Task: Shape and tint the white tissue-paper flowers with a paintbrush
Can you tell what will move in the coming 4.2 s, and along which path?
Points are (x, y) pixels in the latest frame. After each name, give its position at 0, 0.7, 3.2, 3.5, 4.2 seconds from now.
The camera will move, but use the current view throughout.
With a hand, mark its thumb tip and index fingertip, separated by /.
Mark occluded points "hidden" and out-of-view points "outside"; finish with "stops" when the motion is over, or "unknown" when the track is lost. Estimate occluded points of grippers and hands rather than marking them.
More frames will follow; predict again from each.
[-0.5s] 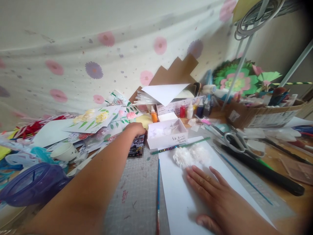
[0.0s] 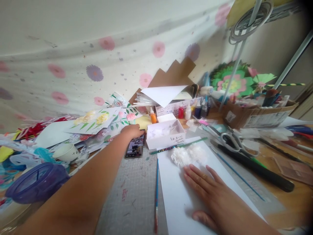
left hand: (140, 130)/(138, 129) (82, 171)/(86, 166) (125, 138)/(123, 136) unknown
right hand: (194, 214)/(183, 176) (194, 214)/(185, 177) (196, 215)/(185, 175) (195, 215)/(184, 176) (198, 209)/(189, 175)

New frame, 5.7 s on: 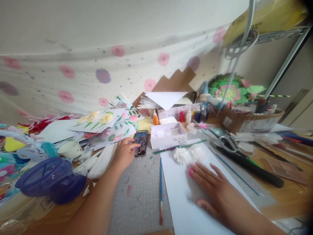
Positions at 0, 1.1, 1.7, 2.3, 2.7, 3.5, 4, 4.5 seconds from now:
left hand: (132, 148)/(140, 146) (143, 147)/(147, 146) (161, 166)/(172, 170) (162, 167)/(172, 171) (162, 166)/(172, 170) (166, 165)/(171, 166) (169, 165)/(170, 163) (165, 165)/(171, 167)
right hand: (199, 201)/(189, 172) (197, 201)/(188, 172) (201, 195)/(190, 172) (209, 195)/(196, 182) (206, 203)/(196, 186) (203, 198)/(197, 170) (202, 201)/(196, 169) (202, 206)/(194, 174)

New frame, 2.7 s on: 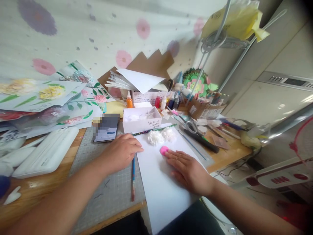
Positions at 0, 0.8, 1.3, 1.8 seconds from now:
left hand: (135, 150)/(145, 152) (140, 148)/(144, 149) (143, 147)/(143, 146) (138, 148)/(144, 150)
right hand: (173, 174)/(166, 162) (171, 170)/(168, 149) (170, 174)/(167, 149) (170, 177)/(165, 153)

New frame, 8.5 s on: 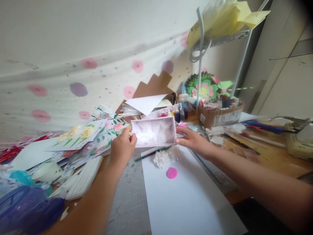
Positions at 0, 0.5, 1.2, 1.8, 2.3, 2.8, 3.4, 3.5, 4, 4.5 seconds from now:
small white cardboard box: (154, 132) (166, 130) (143, 159) (167, 122) (163, 131) stops
blue-handled flat paintbrush: hidden hidden (168, 141) hidden hidden (191, 135) (185, 141) (184, 142) (177, 144) (181, 141)
pile of white tissue-paper squares: (152, 134) (163, 137) (148, 193) (144, 187) (150, 192) (155, 189) stops
left hand: (133, 135)/(131, 132) (139, 140)/(140, 135) (121, 162)/(131, 153) (138, 174)/(138, 161) (152, 186)/(167, 189) (167, 157)/(168, 158) (172, 165)/(172, 167) (172, 166)/(173, 168) (168, 162)/(169, 163) (154, 192)/(159, 178)
right hand: (176, 139)/(173, 128) (183, 146)/(181, 128) (164, 177)/(157, 159) (178, 127)/(179, 125) (174, 125)/(180, 120) (191, 133)/(185, 134) (178, 137)/(181, 145) (177, 139)/(181, 147) (171, 144)/(175, 150) (174, 141)/(178, 149)

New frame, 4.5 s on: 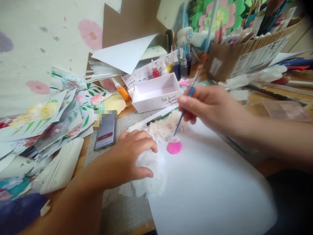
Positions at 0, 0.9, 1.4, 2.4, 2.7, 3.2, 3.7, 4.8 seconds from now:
blue-handled flat paintbrush: (188, 101) (188, 109) (183, 111) (171, 112) (167, 116) (175, 115) (181, 108) (181, 107)
small white tissue piece: hidden hidden hidden hidden hidden hidden (149, 145) (168, 148)
left hand: (151, 175)/(156, 157) (167, 146)/(163, 144) (170, 145)/(162, 143) (166, 138)/(164, 139) (166, 135)/(164, 135) (158, 138)/(159, 138) (153, 152)/(158, 143) (171, 146)/(169, 142)
right hand: (175, 103)/(183, 115) (173, 117)/(181, 129) (169, 121)/(176, 131) (160, 119)/(170, 127) (160, 123)/(171, 129) (164, 122)/(173, 132) (171, 115)/(176, 122) (171, 114)/(178, 122)

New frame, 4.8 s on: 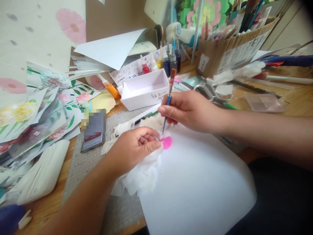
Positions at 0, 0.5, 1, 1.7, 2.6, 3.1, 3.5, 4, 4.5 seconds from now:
blue-handled flat paintbrush: (168, 102) (168, 102) (169, 101) (162, 111) (165, 110) (166, 120) (169, 130) (173, 109) (172, 114)
small white tissue piece: (158, 144) (160, 145) (163, 140) (158, 141) hidden hidden hidden hidden hidden
small white tissue piece: hidden hidden hidden hidden hidden (146, 161) (145, 154) (157, 150) (158, 145)
left hand: (160, 141)/(159, 138) (163, 153)/(156, 147) (159, 137)/(157, 139) (157, 137)/(158, 139) (143, 174)/(148, 161) (143, 165)/(138, 164) (138, 151)/(136, 153) (157, 146)/(156, 149) (159, 139)/(160, 141)
right hand: (159, 109)/(166, 117) (159, 110)/(166, 117) (159, 109)/(167, 117) (152, 122)/(161, 127) (152, 120)/(165, 130) (154, 136)/(164, 142) (159, 141)/(169, 148) (160, 121)/(166, 127) (158, 128)/(165, 133)

